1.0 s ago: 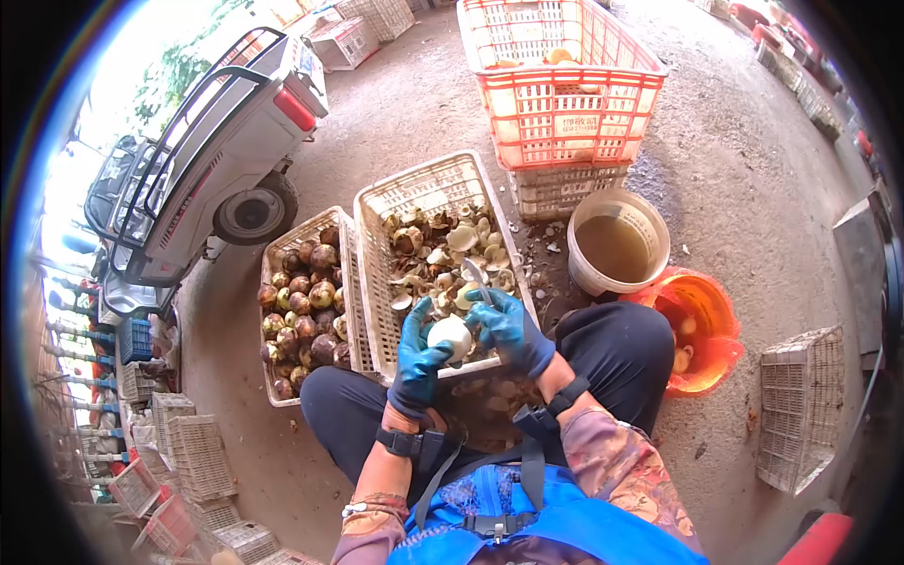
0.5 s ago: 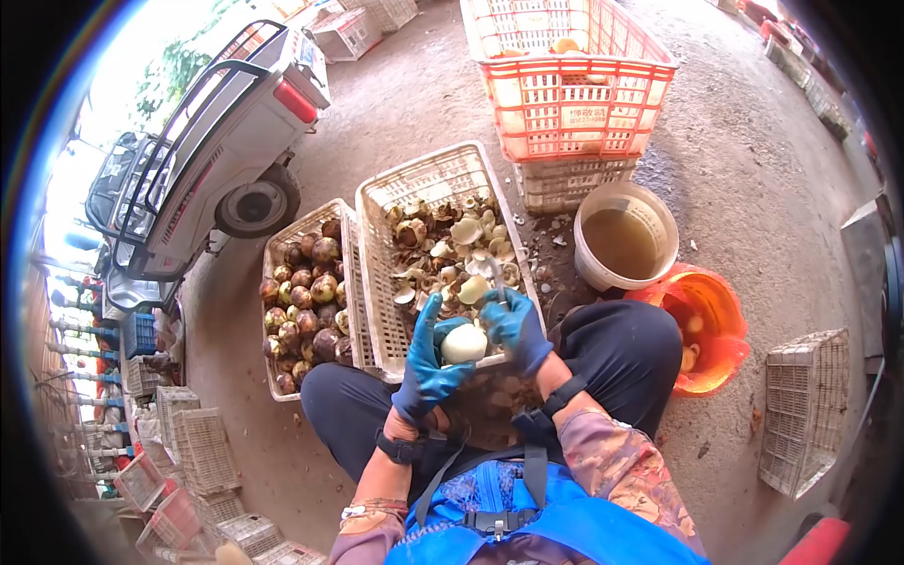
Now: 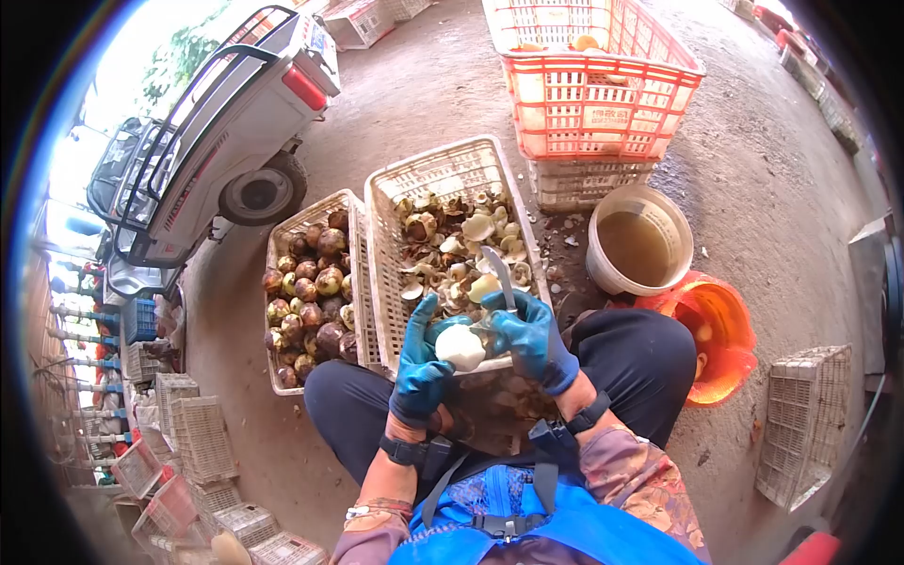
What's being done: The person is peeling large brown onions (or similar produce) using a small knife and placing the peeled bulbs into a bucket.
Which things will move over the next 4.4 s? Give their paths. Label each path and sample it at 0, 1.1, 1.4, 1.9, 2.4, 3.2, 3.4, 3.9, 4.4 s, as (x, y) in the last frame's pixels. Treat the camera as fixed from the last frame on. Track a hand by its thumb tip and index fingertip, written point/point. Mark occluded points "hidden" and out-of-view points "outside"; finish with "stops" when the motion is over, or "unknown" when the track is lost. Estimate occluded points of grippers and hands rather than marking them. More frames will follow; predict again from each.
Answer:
peeled white bulb: (459, 347) (458, 332) (457, 335) (465, 331) (698, 314) hidden hidden hidden hidden
small wooden-handled knife: (504, 282) (500, 290) (481, 304) hidden hidden (526, 289) (541, 302) (570, 278) (651, 229)
left hand: (451, 370)/(433, 298) (469, 350)/(452, 315) (481, 348)/(449, 318) (458, 340)/(461, 310) (711, 312)/(705, 296) (418, 329)/(432, 324) (433, 328)/(443, 324) (444, 328)/(451, 329) (441, 336)/(450, 330)
right hand: (494, 316)/(486, 301) (483, 317)/(475, 304) (471, 334)/(473, 323) (492, 328)/(509, 291) (470, 346)/(473, 321) (547, 297)/(542, 291) (569, 298)/(564, 294) (590, 297)/(578, 287) (652, 243)/(658, 246)

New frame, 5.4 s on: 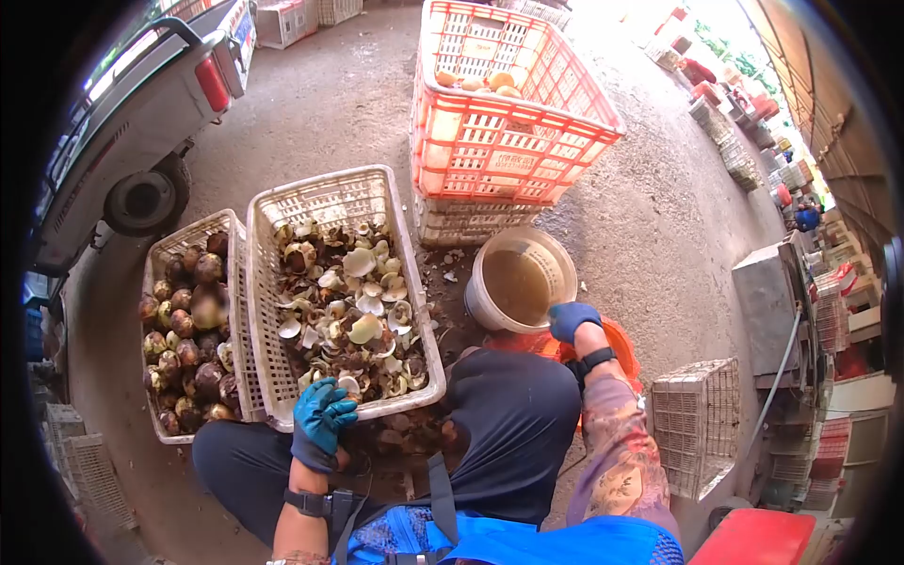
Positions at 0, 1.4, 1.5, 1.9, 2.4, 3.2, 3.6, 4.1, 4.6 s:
small wooden-handled knife: hidden (321, 356) (319, 352) (314, 325) (182, 426) outside (227, 290) (304, 267) (413, 250)
large brown unpeeled bulb: (210, 379) (209, 372) (210, 374) (162, 401) hidden hidden (137, 435) (253, 348) (291, 302)
left hand: (324, 389)/(331, 381) (218, 362)/(190, 375) (219, 366)/(196, 375) (139, 410)/(156, 385) (160, 430)/(166, 413) (157, 472)/(162, 453) (113, 460)/(123, 408) (206, 346)/(241, 318) (245, 288)/(266, 285)
right hand: (545, 318)/(548, 309) (328, 378)/(334, 362) (328, 373)/(333, 360) (308, 339)/(315, 322) (217, 414)/(219, 389) (210, 447)/(207, 428) (231, 307)/(246, 287) (307, 286)/(325, 266) (425, 275)/(438, 250)

